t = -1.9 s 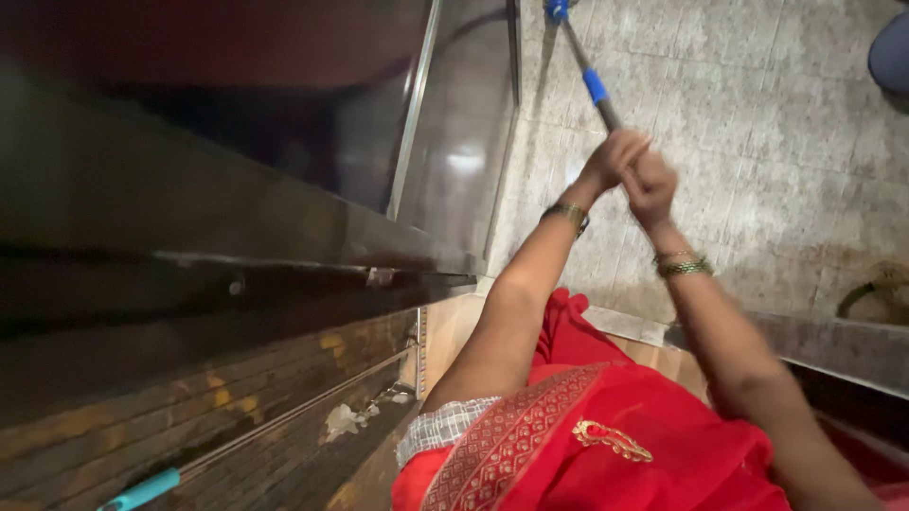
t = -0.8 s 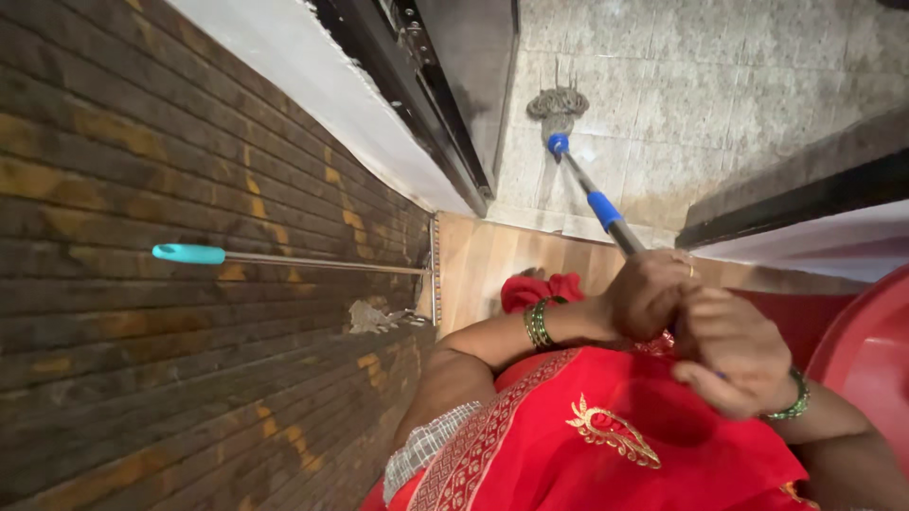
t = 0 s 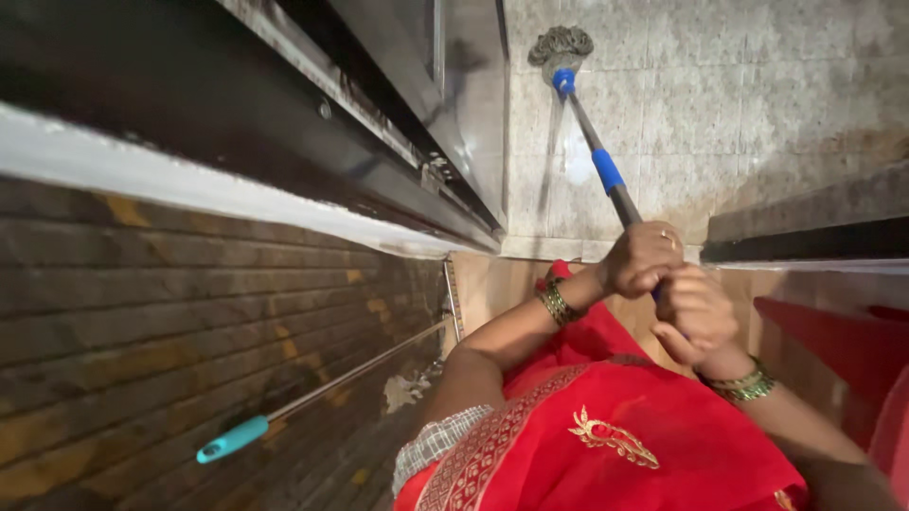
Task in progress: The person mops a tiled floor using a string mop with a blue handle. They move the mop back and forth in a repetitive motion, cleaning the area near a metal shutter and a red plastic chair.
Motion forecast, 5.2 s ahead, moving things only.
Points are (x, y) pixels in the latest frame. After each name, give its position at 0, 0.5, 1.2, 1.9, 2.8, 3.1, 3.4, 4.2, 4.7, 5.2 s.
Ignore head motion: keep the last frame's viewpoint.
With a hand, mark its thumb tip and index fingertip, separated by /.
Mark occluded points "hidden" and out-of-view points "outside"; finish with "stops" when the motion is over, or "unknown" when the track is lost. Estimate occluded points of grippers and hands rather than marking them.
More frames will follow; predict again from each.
string mop with blue and steel handle: (606, 170) (606, 196) (609, 455) (612, 315) (628, 349) (635, 453) outside (614, 307) (652, 320) (681, 481)
left hand: (665, 272)/(667, 268) (644, 282)/(648, 279) outside (689, 402)/(681, 397) (678, 428)/(686, 419) outside outside (670, 363)/(674, 359) (712, 405)/(715, 405) outside
right hand: (649, 320)/(669, 323) (619, 320)/(639, 335) outside (684, 473)/(693, 474) (661, 491)/(687, 509) outside outside (658, 422)/(676, 431) (718, 451)/(721, 464) outside

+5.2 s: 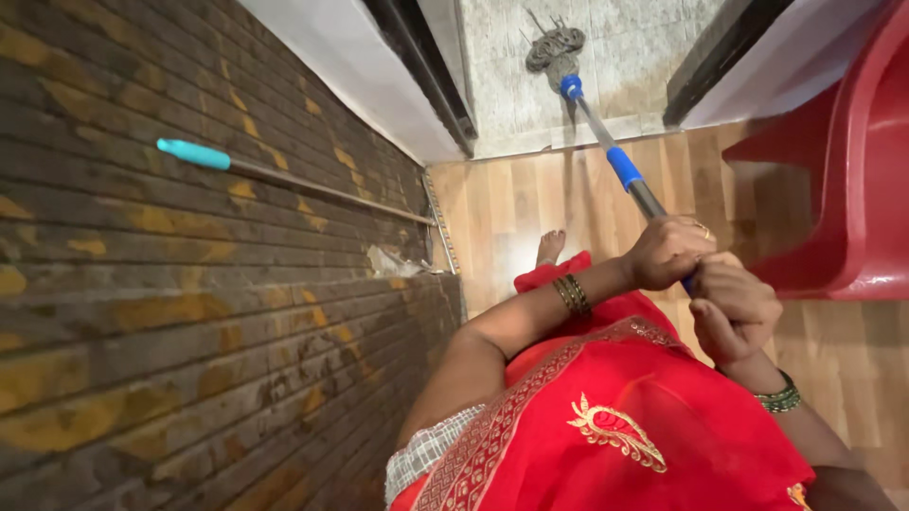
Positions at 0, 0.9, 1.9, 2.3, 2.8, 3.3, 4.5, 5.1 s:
string mop with blue and steel handle: (623, 166) (614, 8) (655, 182) (641, 169) (674, 18) (681, 37) (653, 77) outside
left hand: (701, 260)/(693, 259) (620, 92)/(630, 100) (692, 278)/(694, 279) (657, 267)/(654, 269) (696, 101)/(687, 111) (707, 157)/(693, 154) (670, 192)/(641, 188) (631, 55)/(636, 66)
right hand: (694, 297)/(702, 307) (580, 118)/(599, 130) (665, 321)/(674, 330) (612, 306)/(625, 317) (656, 103)/(662, 123) (677, 151)/(680, 171) (613, 205)/(638, 216) (602, 63)/(612, 80)

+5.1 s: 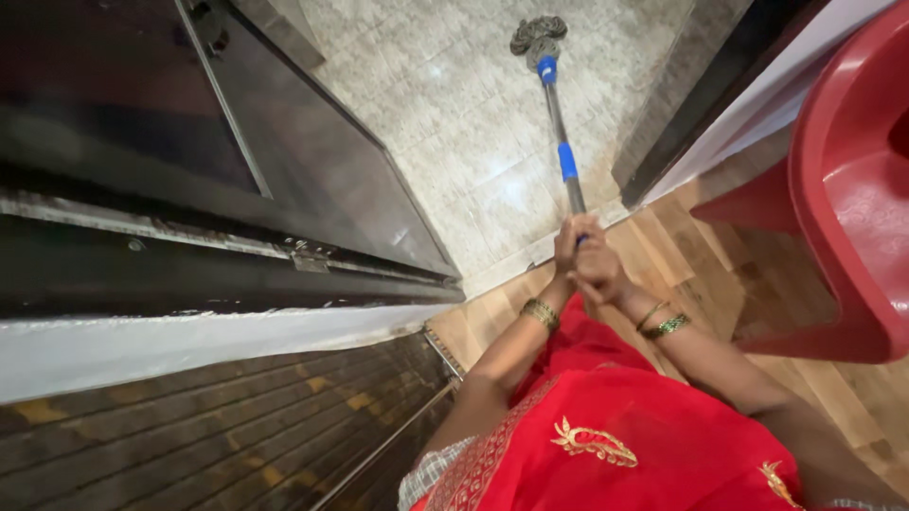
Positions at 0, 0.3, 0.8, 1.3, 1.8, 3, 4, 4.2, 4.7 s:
string mop with blue and steel handle: (567, 160) (584, 208) (622, 340) (619, 263) (596, 104) (601, 264) (602, 72) (605, 98) (626, 216)
left hand: (586, 233)/(595, 234) (599, 271)/(612, 280) (645, 406)/(645, 402) (620, 339)/(618, 337) (586, 161)/(597, 175) (603, 341)/(595, 330) (619, 143)/(613, 158) (616, 175)/(609, 188) (641, 279)/(633, 296)
right hand: (571, 270)/(587, 279) (588, 323)/(599, 334) (606, 502)/outside (578, 390)/(606, 397) (560, 199)/(580, 209) (559, 408)/(576, 407) (580, 179)/(597, 184) (576, 215)/(585, 221) (589, 340)/(612, 350)

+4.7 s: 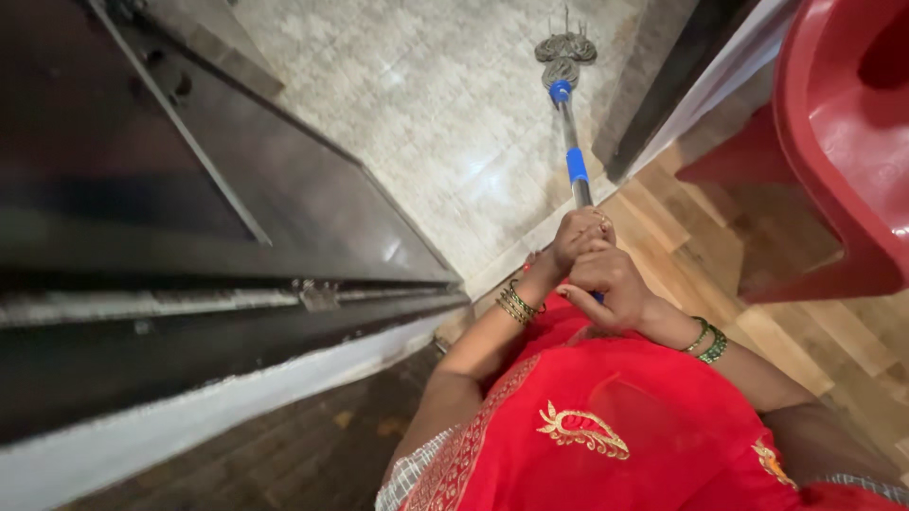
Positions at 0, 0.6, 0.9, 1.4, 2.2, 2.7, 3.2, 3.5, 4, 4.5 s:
string mop with blue and steel handle: (577, 165) (572, 130) (564, 64) (558, 36) (544, 155) (523, 87) (522, 3) (518, 38) (493, 143) (487, 165)
left hand: (606, 224)/(604, 245) (593, 197)/(594, 206) (582, 127)/(586, 135) (562, 104)/(570, 111) (577, 227)/(583, 237) (559, 138)/(569, 147) (547, 55)/(558, 55) (533, 98)/(548, 102) (515, 203)/(514, 202) (540, 237)/(545, 230)
right hand: (563, 290)/(587, 296) (557, 246)/(577, 252) (548, 166)/(570, 167) (530, 150)/(554, 143) (560, 293)/(574, 289) (545, 191)/(559, 191) (523, 92)/(540, 90) (517, 147)/(535, 140) (493, 271)/(500, 258) (517, 298)/(531, 290)

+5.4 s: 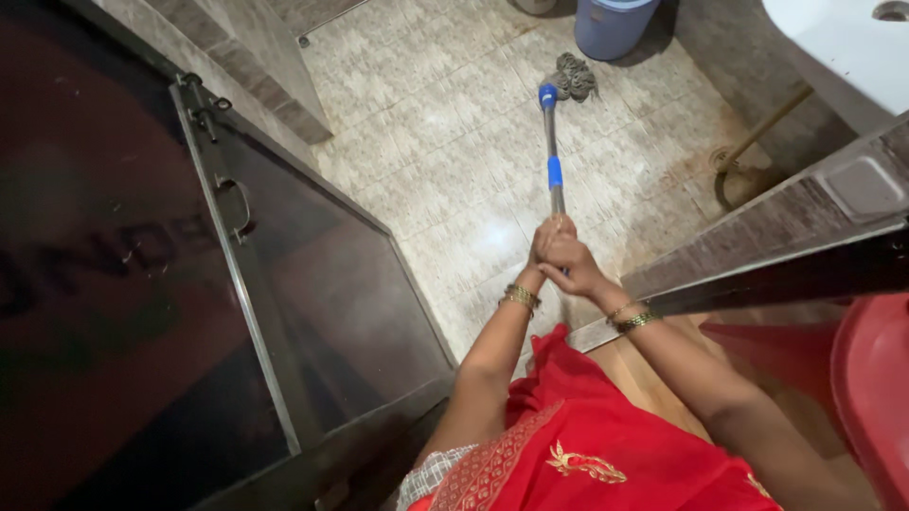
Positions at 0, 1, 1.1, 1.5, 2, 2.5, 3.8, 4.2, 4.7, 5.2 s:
string mop with blue and steel handle: (554, 172) (556, 330) (558, 323) (563, 233) (553, 161) (540, 281) (544, 232) (545, 176) (498, 100) (502, 142)
left hand: (563, 231)/(570, 237) (605, 381)/(615, 378) (606, 372)/(617, 368) (615, 280)/(617, 274) (589, 211)/(589, 193) (587, 345)/(591, 345) (613, 265)/(613, 276) (608, 199)/(617, 209) (550, 130)/(556, 141) (540, 191)/(540, 180)
right hand: (542, 266)/(548, 264) (589, 485)/(609, 472) (593, 467)/(613, 458) (591, 331)/(610, 329) (563, 237)/(574, 241) (578, 405)/(591, 406) (601, 348)/(616, 347) (590, 262)/(603, 260) (526, 164)/(538, 163) (517, 240)/(537, 236)

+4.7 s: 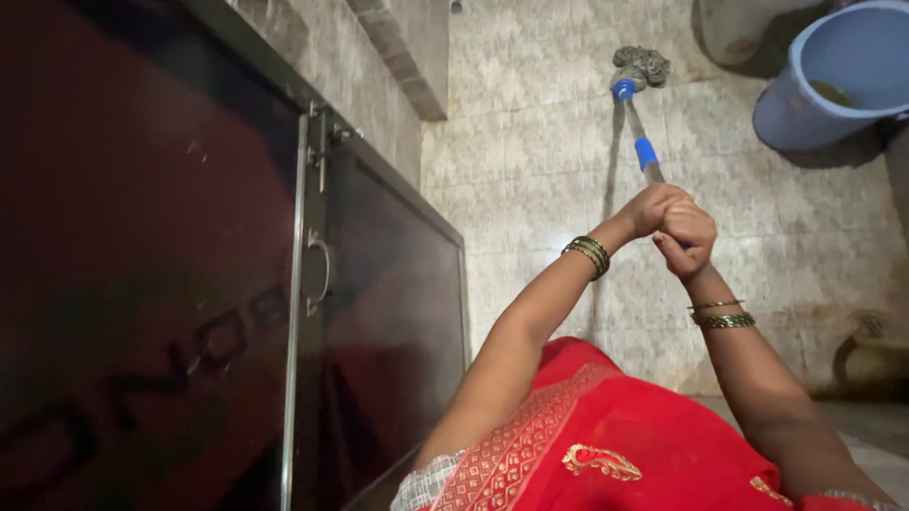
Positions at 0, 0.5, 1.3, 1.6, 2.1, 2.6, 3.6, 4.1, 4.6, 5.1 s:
string mop with blue and steel handle: (645, 152) (633, 199) (573, 402) (576, 403) (575, 229) (546, 144) (532, 410) (531, 341) (507, 205) (518, 237)
left hand: (685, 201)/(685, 214) (648, 261)/(653, 251) (597, 465)/(610, 459) (625, 461)/(640, 459) (602, 264)/(612, 272) (575, 199)/(581, 194) (593, 474)/(599, 458) (595, 407)/(618, 396) (560, 244)/(552, 242) (539, 278)/(551, 275)
right hand: (654, 236)/(667, 239) (608, 310)/(632, 314) outside outside (582, 353)/(600, 340) (534, 239)/(551, 238) outside outside (508, 306)/(530, 295) (521, 351)/(541, 355)

